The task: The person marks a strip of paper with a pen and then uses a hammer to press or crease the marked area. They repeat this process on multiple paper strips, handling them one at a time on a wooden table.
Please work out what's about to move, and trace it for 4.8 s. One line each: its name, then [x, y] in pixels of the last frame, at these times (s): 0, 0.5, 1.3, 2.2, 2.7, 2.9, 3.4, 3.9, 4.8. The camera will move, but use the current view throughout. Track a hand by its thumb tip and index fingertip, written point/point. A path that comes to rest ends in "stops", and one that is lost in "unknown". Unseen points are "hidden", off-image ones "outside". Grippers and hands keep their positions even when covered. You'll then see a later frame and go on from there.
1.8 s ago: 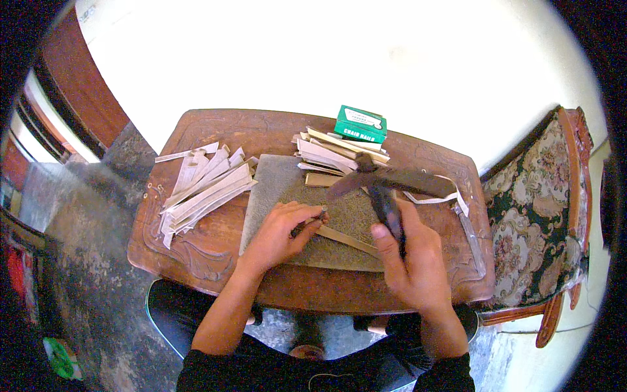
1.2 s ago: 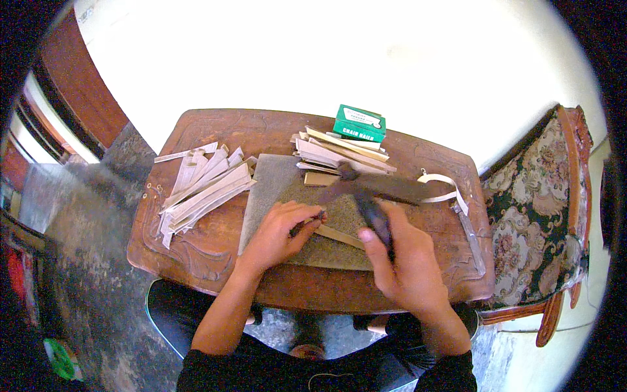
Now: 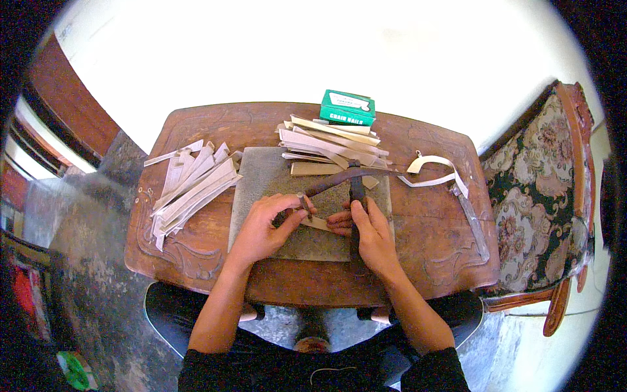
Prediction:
dark metal hammer: [357, 184] [367, 177] [359, 178] [359, 180] [371, 172] [364, 179] [355, 183] [353, 184] [362, 184]
small metal punch: [305, 205] [311, 203] [315, 206] [316, 207] [309, 200] [305, 200] [309, 204] [315, 206] [320, 207]
left hand: [304, 214]/[307, 208] [310, 216]/[312, 206] [312, 217]/[314, 207] [314, 218]/[315, 205] [310, 214]/[312, 206] [308, 211]/[310, 205] [309, 213]/[312, 209] [310, 217]/[312, 212] [317, 224]/[315, 207]
right hand: [355, 201]/[343, 205] [365, 199]/[353, 199] [356, 217]/[369, 190] [355, 219]/[368, 190] [367, 199]/[356, 200] [359, 200]/[351, 208] [352, 202]/[344, 207] [351, 204]/[343, 205] [364, 217]/[369, 202]

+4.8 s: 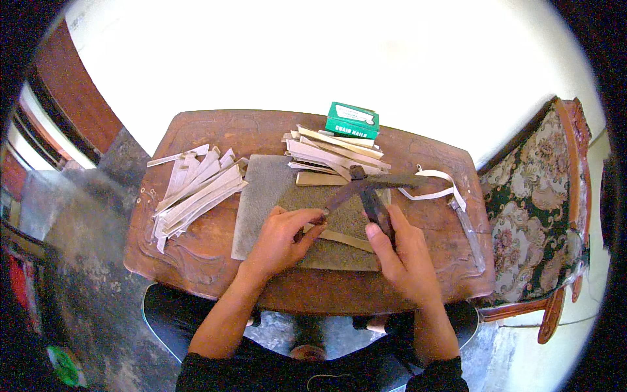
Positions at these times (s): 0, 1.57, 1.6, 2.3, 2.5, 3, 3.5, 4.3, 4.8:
dark metal hammer: [368, 195] [377, 188] [376, 191] [365, 197] [366, 195] [365, 193] [388, 193] [375, 203] [382, 202]
right hand: [370, 227]/[374, 213] [375, 206]/[362, 211] [375, 206]/[361, 211] [363, 214]/[352, 222] [363, 212]/[351, 222] [363, 210]/[352, 218] [387, 222]/[390, 213] [382, 238]/[393, 213] [378, 240]/[390, 213]

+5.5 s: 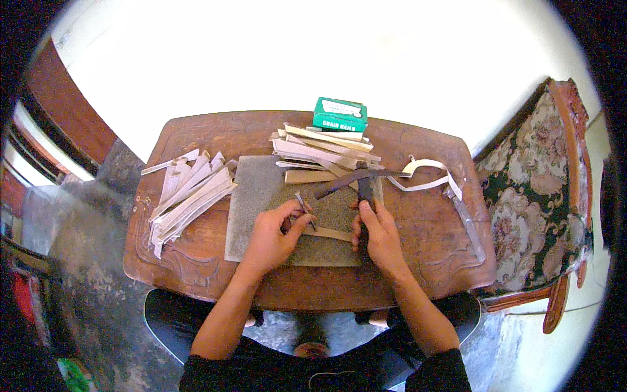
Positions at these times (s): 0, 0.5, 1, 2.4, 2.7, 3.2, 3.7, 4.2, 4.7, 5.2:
dark metal hammer: [364, 185] [357, 186] [356, 187] [380, 179] [376, 189] [360, 198] [359, 202] [360, 205] [365, 187] [364, 185]
small metal punch: [305, 208] [307, 210] [313, 212] [323, 218] [328, 218] [325, 223] [325, 222] [322, 221] [314, 215] [317, 218]
tan flat strip: [321, 232] [323, 232] [325, 232] [335, 236] [337, 235] [337, 236] [336, 233] stops
left hand: [308, 219]/[307, 214] [310, 220]/[309, 213] [317, 227]/[312, 216] [327, 230]/[321, 218] [327, 229]/[325, 221] [328, 229]/[325, 222] [327, 230]/[323, 222] [326, 230]/[321, 222] [319, 225]/[312, 221] [320, 227]/[318, 221]
right hand: [362, 202]/[353, 210] [355, 203]/[349, 214] [353, 203]/[348, 212] [380, 211]/[383, 201] [382, 229]/[393, 206] [371, 238]/[383, 210] [371, 238]/[382, 212] [368, 236]/[379, 214] [362, 202]/[351, 207] [361, 201]/[350, 207]

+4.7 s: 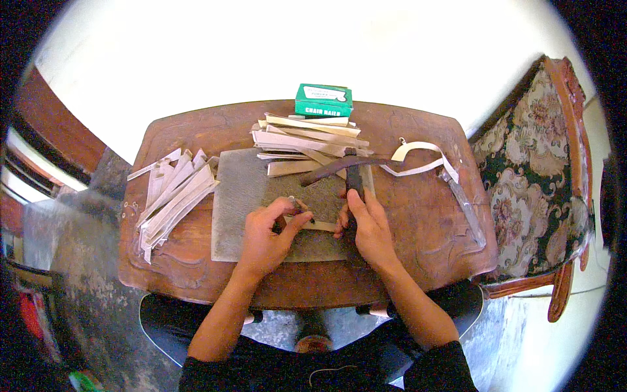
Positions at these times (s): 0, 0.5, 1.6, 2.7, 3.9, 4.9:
dark metal hammer: [354, 174] [352, 173] [374, 160] [354, 198] [347, 173] [347, 172]
small metal punch: [301, 208] [305, 211] [321, 209] [320, 215] [307, 210] [317, 214]
tan flat strip: [317, 225] [320, 225] [328, 228] stops
left hand: [307, 217]/[300, 213] [308, 219]/[305, 214] [316, 225]/[317, 209] [318, 225]/[319, 212] [313, 222]/[311, 216] [314, 225]/[317, 211]
right hand: [350, 191]/[340, 196] [350, 189]/[339, 197] [372, 188]/[363, 187] [365, 237]/[377, 211] [345, 195]/[339, 198] [345, 193]/[338, 199]

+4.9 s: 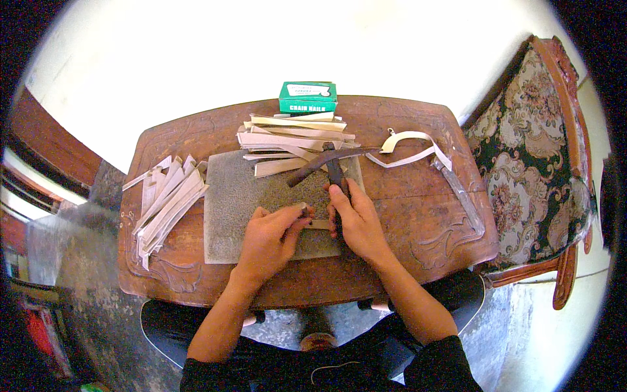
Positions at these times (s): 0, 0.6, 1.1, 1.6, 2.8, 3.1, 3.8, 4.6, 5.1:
dark metal hammer: [334, 168] [355, 157] [358, 187] [355, 185] [341, 164] [337, 164] [335, 165] [369, 179] [363, 184]
small metal punch: [306, 212] [314, 209] [316, 212] [316, 214] [298, 208] [300, 209] [313, 206] [320, 210] [321, 210]
left hand: [303, 223]/[306, 209] [307, 224]/[312, 208] [311, 224]/[314, 209] [309, 225]/[313, 210] [302, 217]/[303, 213] [303, 216]/[306, 212] [315, 221]/[309, 210] [319, 222]/[318, 209] [319, 222]/[318, 209]
right hand: [332, 189]/[327, 195] [358, 183]/[353, 178] [365, 230]/[375, 193] [359, 231]/[369, 199] [339, 184]/[334, 189] [336, 185]/[334, 193] [334, 184]/[334, 193] [372, 221]/[382, 190] [367, 226]/[380, 193]

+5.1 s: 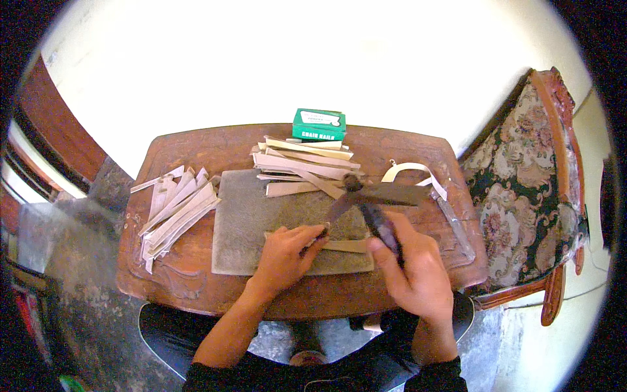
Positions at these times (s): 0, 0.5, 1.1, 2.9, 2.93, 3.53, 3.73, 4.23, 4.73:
dark metal hammer: [368, 209] [357, 213] [362, 187] [370, 182] [373, 181] [367, 213] [369, 219] [379, 209] [382, 196]
right hand: [370, 245]/[382, 218] [365, 248]/[376, 222] [362, 205]/[352, 212] [368, 201]/[358, 203] [371, 202]/[361, 202] [375, 252]/[385, 222] [374, 256]/[384, 227] [376, 248]/[385, 224] [379, 230]/[381, 217]

